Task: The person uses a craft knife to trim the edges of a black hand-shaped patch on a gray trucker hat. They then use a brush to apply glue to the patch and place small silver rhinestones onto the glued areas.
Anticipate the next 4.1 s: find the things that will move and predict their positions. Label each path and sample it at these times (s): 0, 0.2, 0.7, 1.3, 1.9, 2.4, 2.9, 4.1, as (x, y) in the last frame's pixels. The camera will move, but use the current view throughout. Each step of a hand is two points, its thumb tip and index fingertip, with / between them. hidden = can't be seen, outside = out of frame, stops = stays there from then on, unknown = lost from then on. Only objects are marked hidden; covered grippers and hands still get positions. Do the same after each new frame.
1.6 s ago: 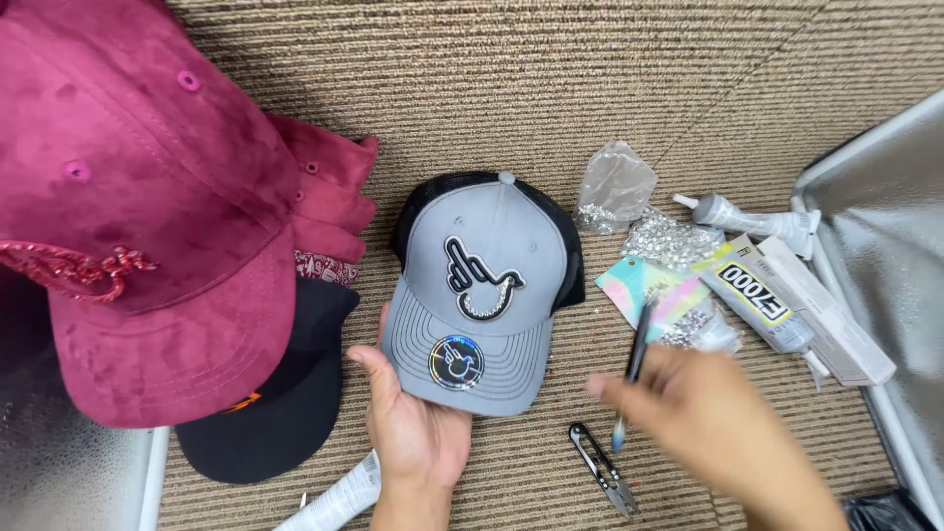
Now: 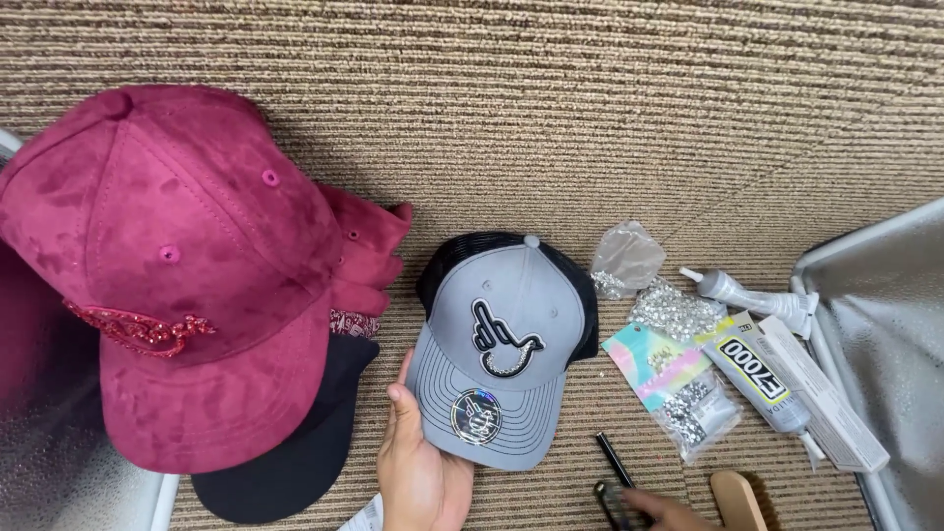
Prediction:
black metal thread snips: (619, 509) (744, 391) (601, 311) (594, 321) (584, 318) stops
left hand: (394, 387)/(420, 345) (385, 381)/(416, 336) (367, 385)/(406, 336) (367, 381)/(395, 335) stops
right hand: outside/(639, 486) (694, 446)/(685, 386) (559, 331)/(576, 309) (551, 339)/(578, 316) (545, 333)/(574, 309) stops

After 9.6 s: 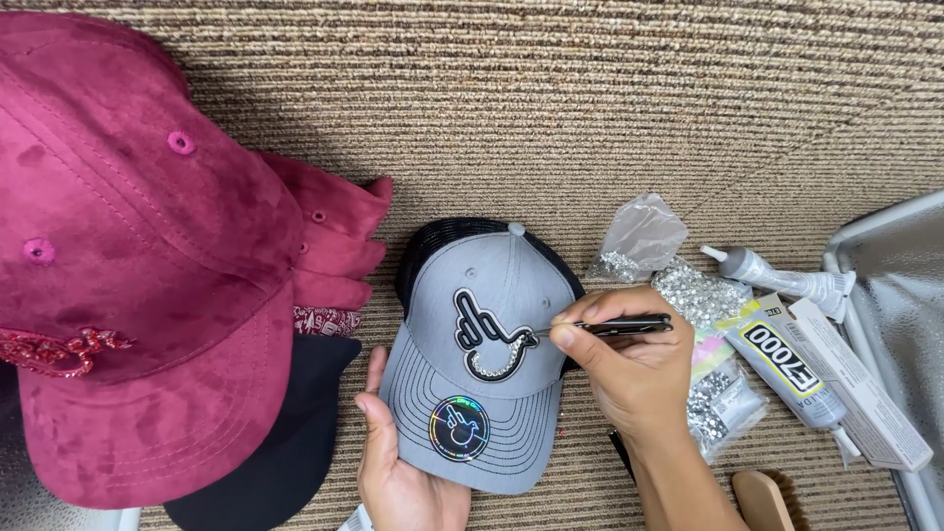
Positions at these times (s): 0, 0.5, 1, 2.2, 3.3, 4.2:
black metal thread snips: (606, 327) (597, 331) (596, 330) (600, 331) (597, 330) (749, 315)
right hand: (558, 343)/(595, 321) (549, 344)/(583, 324) (549, 346)/(583, 325) (552, 345)/(587, 324) (547, 345)/(584, 326) (711, 318)/(741, 284)

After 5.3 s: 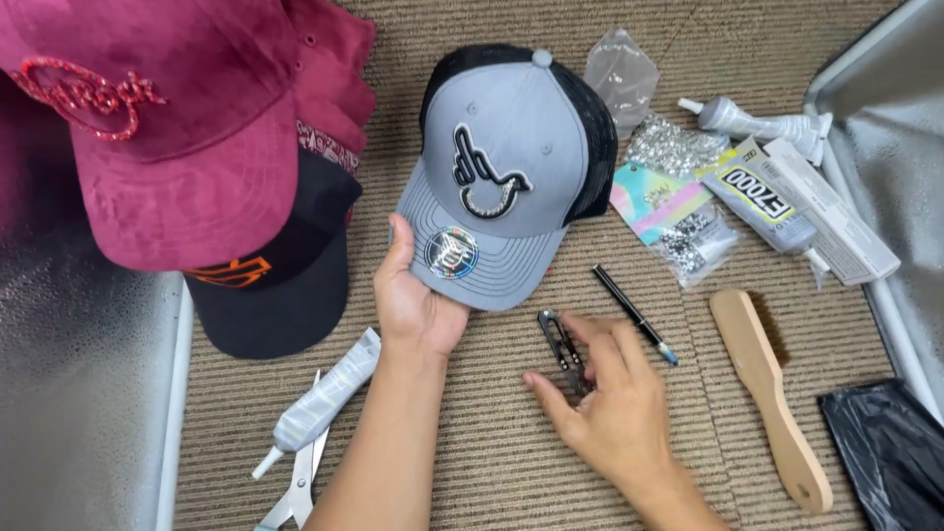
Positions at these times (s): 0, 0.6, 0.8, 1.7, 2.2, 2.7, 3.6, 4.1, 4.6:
gray and black trucker hat: (499, 177) (499, 194) (499, 190) (471, 176) (467, 177) (468, 180) stops
black pen with blue tip: (636, 314) (636, 314) (636, 314) (614, 145) (596, 159) (606, 157) (591, 196) (579, 197) (588, 191)
left hand: (393, 221)/(437, 194) (400, 219)/(435, 196) (399, 217)/(439, 193) (359, 209)/(428, 174) (359, 212)/(425, 178) (365, 210)/(423, 177) (386, 214)/(432, 188) stops
right hand: (535, 378)/(568, 316) (545, 369)/(568, 332) (573, 359)/(579, 339) (565, 147)/(578, 126) (543, 154)/(559, 145) (553, 151)/(571, 140) (530, 173)/(540, 166) (516, 177)/(527, 167) (529, 173)/(537, 163)

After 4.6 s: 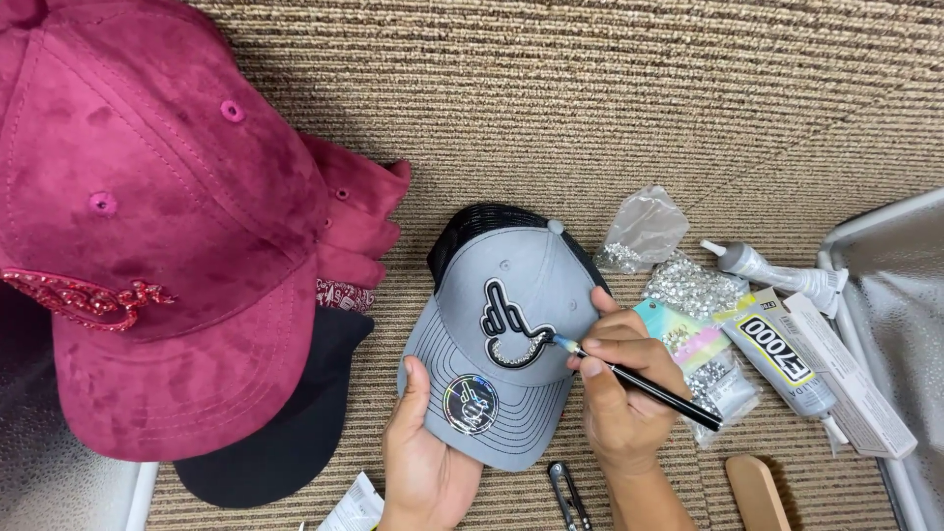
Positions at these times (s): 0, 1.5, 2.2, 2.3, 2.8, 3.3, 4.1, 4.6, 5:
gray and black trucker hat: (506, 335) (523, 333) (525, 331) stops
black pen with blue tip: (639, 382) (625, 493) (611, 489) (611, 489) (603, 471) (702, 447) (710, 370) (699, 362) (719, 365)
left hand: (412, 364)/(459, 328) (411, 364)/(467, 327) (417, 361)/(474, 318) (420, 359)/(477, 319) (424, 359)/(474, 321) (423, 355)/(474, 316) (436, 361)/(490, 321) (430, 363)/(480, 322) (430, 362)/(477, 321)
right hand: (581, 362)/(591, 355) (597, 510)/outside outside outside outside/(598, 527) (702, 464)/(698, 455) (685, 379)/(687, 357) (678, 374)/(679, 368) (704, 378)/(696, 365)

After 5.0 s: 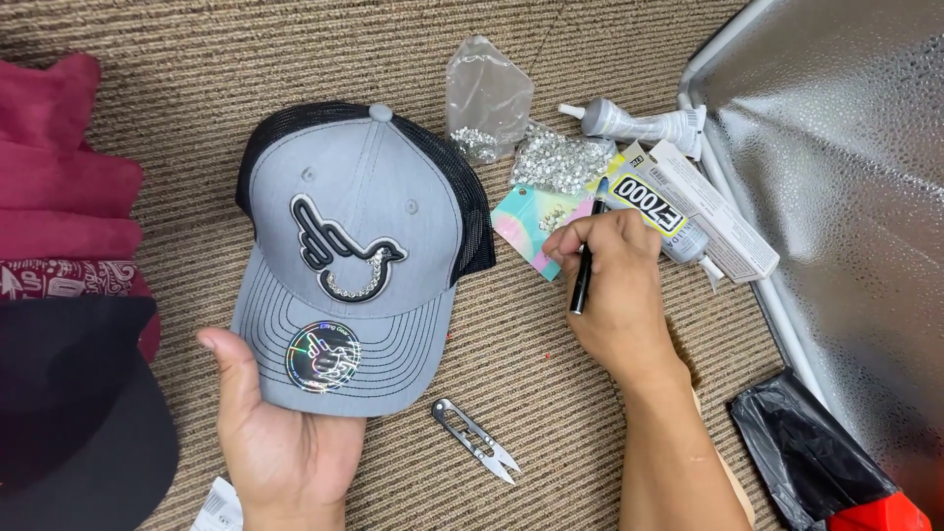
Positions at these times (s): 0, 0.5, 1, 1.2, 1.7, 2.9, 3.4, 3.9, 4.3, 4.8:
gray and black trucker hat: (357, 257) (356, 256) (356, 257) (355, 257) (354, 256) (335, 269) stops
black pen with blue tip: (588, 246) (619, 241) (639, 248) (627, 254) (620, 256) (518, 216) (500, 224) (494, 225) (504, 222) (503, 232)
left hand: (211, 333)/(283, 264) (209, 331)/(283, 263) (210, 331)/(284, 263) (207, 332)/(284, 262) (207, 332)/(282, 263) (267, 356)/(278, 295) (253, 353)/(274, 291) stops
right hand: (573, 263)/(562, 251) (576, 252)/(594, 236) (603, 253)/(594, 243) (593, 254)/(589, 256) (587, 257)/(582, 261) (471, 210)/(472, 203) (444, 219)/(452, 212) (435, 217)/(445, 214) (451, 215)/(455, 209) (441, 227)/(451, 221)

